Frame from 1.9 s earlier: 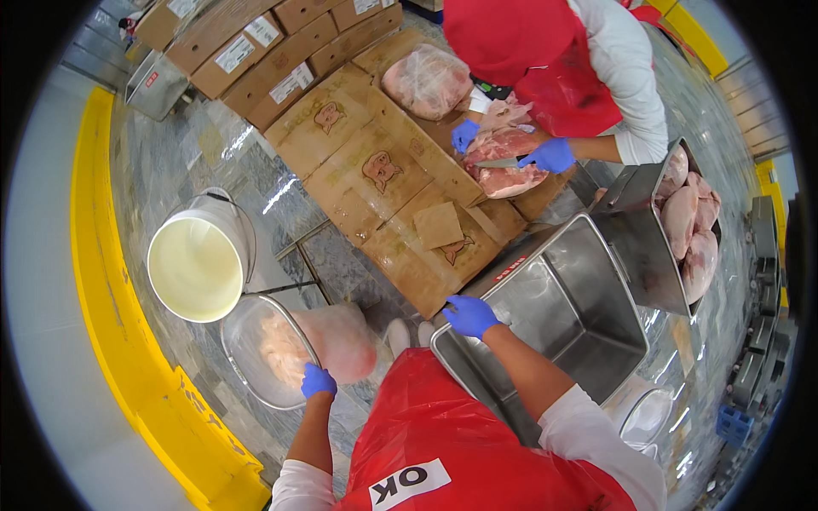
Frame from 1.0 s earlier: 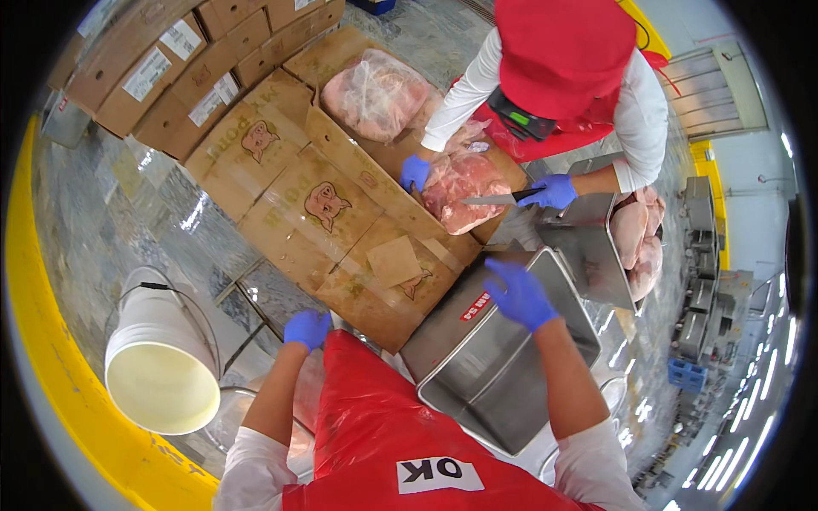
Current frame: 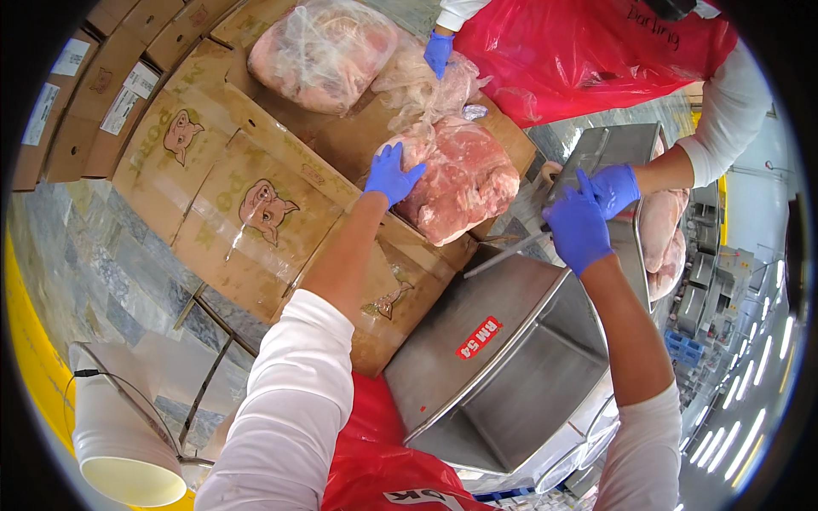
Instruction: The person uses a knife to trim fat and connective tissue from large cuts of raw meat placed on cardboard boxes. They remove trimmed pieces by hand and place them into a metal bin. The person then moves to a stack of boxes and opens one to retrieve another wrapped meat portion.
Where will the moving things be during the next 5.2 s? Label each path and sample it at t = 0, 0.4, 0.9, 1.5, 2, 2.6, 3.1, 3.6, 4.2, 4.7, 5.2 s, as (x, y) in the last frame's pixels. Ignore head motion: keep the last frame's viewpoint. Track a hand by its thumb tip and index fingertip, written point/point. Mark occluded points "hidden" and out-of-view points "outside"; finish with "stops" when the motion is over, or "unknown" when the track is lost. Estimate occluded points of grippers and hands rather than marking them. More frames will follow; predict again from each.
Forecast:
black-handled knife: (524, 244) (527, 293) (532, 222) (516, 200) (516, 157) (473, 249) (434, 234) (448, 232) (468, 249) (461, 249) (492, 258)
large raw pork cut in partly opened plastic wrap: (454, 179) (460, 183) (462, 184) (445, 183) (442, 181) (445, 180) (447, 182) (445, 183) (441, 185) (438, 170) (443, 177)
left hand: (424, 170)/(396, 141) (436, 161)/(409, 138) (435, 153)/(414, 141) (409, 137)/(401, 147) (394, 194)/(389, 203) (398, 212)/(404, 211) (407, 214)/(411, 211) (406, 216)/(409, 212) (399, 208)/(401, 207) (396, 193)/(396, 190) (411, 210)/(409, 205)
right hand: (557, 223)/(556, 221) (550, 293)/(545, 290) (504, 215)/(502, 223) (487, 202)/(490, 213) (493, 164)/(499, 174) (511, 294)/(508, 264) (503, 264)/(494, 241) (488, 268)/(480, 240) (480, 283)/(478, 261) (476, 293)/(476, 267) (523, 282)/(520, 263)

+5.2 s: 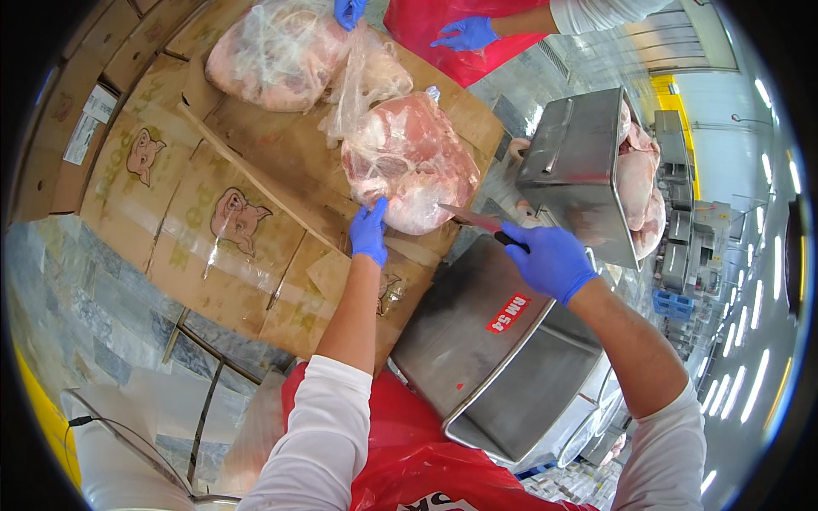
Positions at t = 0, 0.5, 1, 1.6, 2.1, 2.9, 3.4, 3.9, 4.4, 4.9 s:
black-handled knife: (486, 224) (465, 236) (435, 265) (420, 254) (498, 231) (501, 209) (461, 199) (461, 226) (451, 229) (453, 273)
left hand: (381, 199)/(379, 195) (378, 198)/(378, 197) (384, 204)/(368, 202) (402, 162)/(409, 130) (400, 141)/(392, 114) (391, 138)/(396, 114) (393, 128)/(401, 108) (396, 126)/(406, 105) (398, 121)/(402, 98) (373, 186)/(361, 190)
right hand: (514, 249)/(507, 230) (470, 268)/(484, 250) (432, 292)/(438, 299) (424, 264)/(428, 258) (514, 257)/(525, 258) (514, 224)/(527, 223) (469, 212)/(474, 202) (485, 259)/(487, 251) (470, 262)/(475, 254) (466, 316)/(479, 314)

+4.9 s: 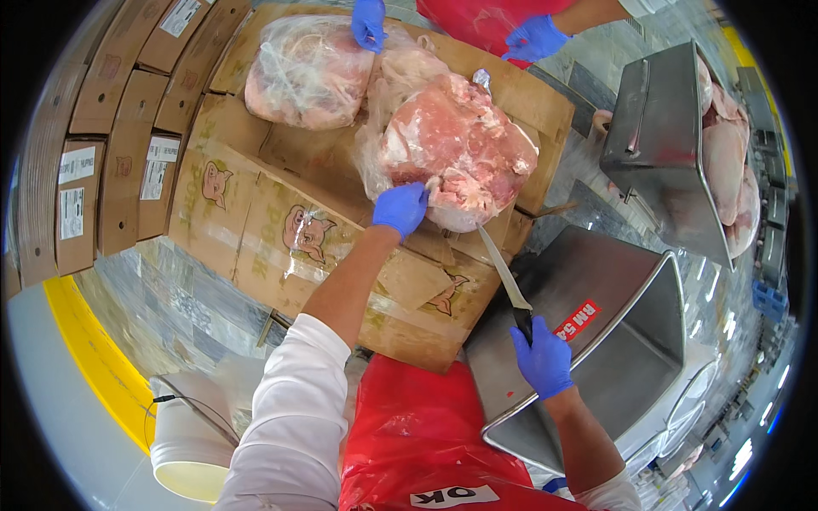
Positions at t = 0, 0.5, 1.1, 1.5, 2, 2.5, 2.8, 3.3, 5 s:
black-handled knife: (509, 284) (537, 259) (524, 293) (489, 265) (467, 262) (467, 261) (467, 263) (458, 259) (495, 264)
large raw pork cut in partly opened plastic wrap: (456, 149) (457, 152) (457, 152) (453, 152) (456, 147) (452, 148) (456, 148) (460, 149) (475, 152)
left hand: (428, 192)/(419, 196) (439, 235)/(428, 243) (447, 205)/(427, 196) (429, 214)/(426, 215) (432, 221)/(431, 215) (437, 218)/(421, 202) (407, 188)/(403, 185) (418, 131)/(407, 115) (483, 127)/(468, 84)
right hand: (516, 332)/(533, 330) (542, 299)/(556, 298) (531, 334)/(543, 331) (497, 303)/(511, 303) (465, 292)/(475, 298) (465, 294)/(478, 299) (468, 299)/(478, 308) (459, 295)/(464, 307) (506, 303)/(513, 292)

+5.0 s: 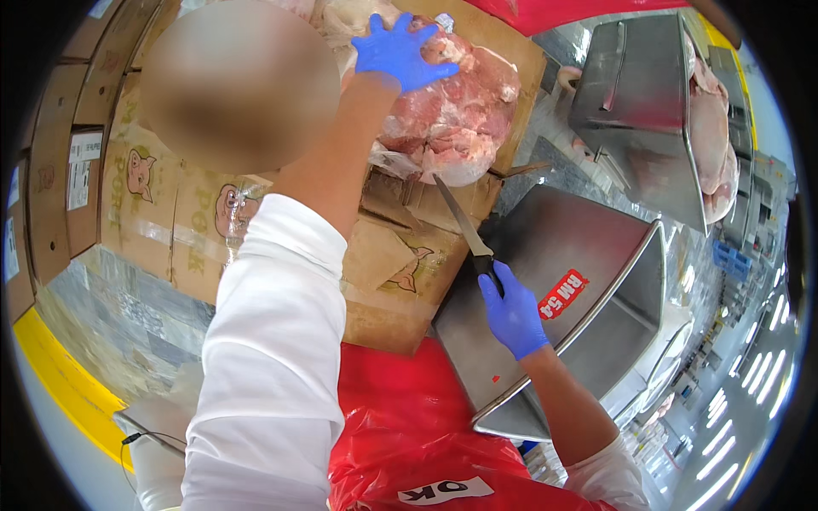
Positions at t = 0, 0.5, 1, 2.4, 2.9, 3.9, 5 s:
black-handled knife: (470, 236) (452, 242) (485, 199) (487, 229) (489, 196) (515, 156) (527, 130)
large raw pork cut in partly opened plastic wrap: (441, 105) (437, 109) (438, 104) (439, 106) (436, 102) (425, 91) (418, 89)
left hand: (453, 75)/(435, 27) (453, 69)/(429, 26) (455, 66)/(431, 24) (457, 59)/(419, 20) (452, 58)/(420, 17) (425, 80)/(413, 56) (442, 101)/(431, 83)
right hand: (487, 282)/(493, 267) (457, 289)/(467, 275) (524, 233)/(524, 213) (504, 279)/(515, 253) (514, 224)/(511, 197) (547, 169)/(546, 156) (559, 143)/(555, 129)

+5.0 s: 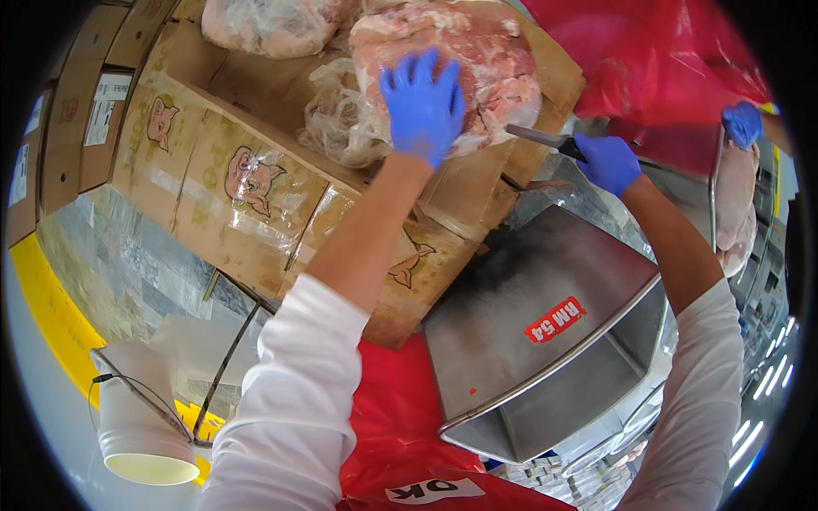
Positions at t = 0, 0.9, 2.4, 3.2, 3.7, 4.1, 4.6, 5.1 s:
black-handled knife: (552, 141) (539, 149) (523, 200) (535, 166) (534, 169) (529, 169) (528, 173) (531, 185)
left hand: (467, 94)/(458, 75) (475, 151)/(469, 152) (455, 166)/(451, 170) (458, 169)/(454, 173) (474, 150)/(475, 160) (471, 156)/(471, 165) (469, 149)/(470, 153) (462, 153)/(465, 154)
right hand: (583, 160)/(581, 145) (575, 172)/(573, 160) (540, 241)/(553, 226) (563, 192)/(563, 178) (560, 197)/(561, 184) (558, 200)/(560, 187) (555, 204)/(557, 193) (557, 218)/(562, 207)

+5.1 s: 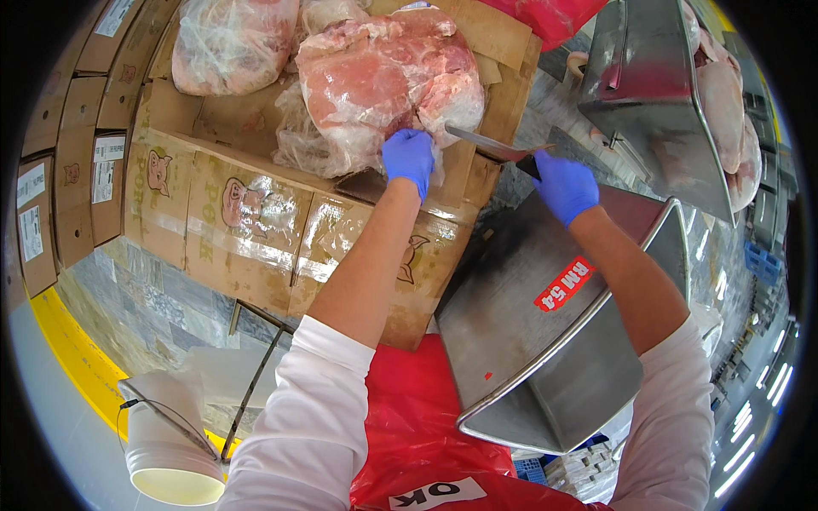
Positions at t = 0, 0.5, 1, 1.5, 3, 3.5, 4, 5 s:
black-handled knife: (504, 151) (492, 131) (504, 118) (509, 199) (424, 156) (492, 137) (450, 152) (409, 164)
left hand: (427, 137)/(430, 137) (420, 141)/(425, 144) (436, 139)/(437, 142) (389, 94)/(393, 58) (366, 60)/(333, 25) (395, 49)/(382, 7) (398, 52)/(383, 8) (400, 44)/(386, 1)
right hand: (539, 177)/(542, 165) (530, 144)/(530, 134) (543, 125)/(537, 114) (520, 249)/(532, 238) (403, 186)/(416, 190) (508, 168)/(510, 177) (443, 183)/(456, 185) (389, 187)/(393, 193)

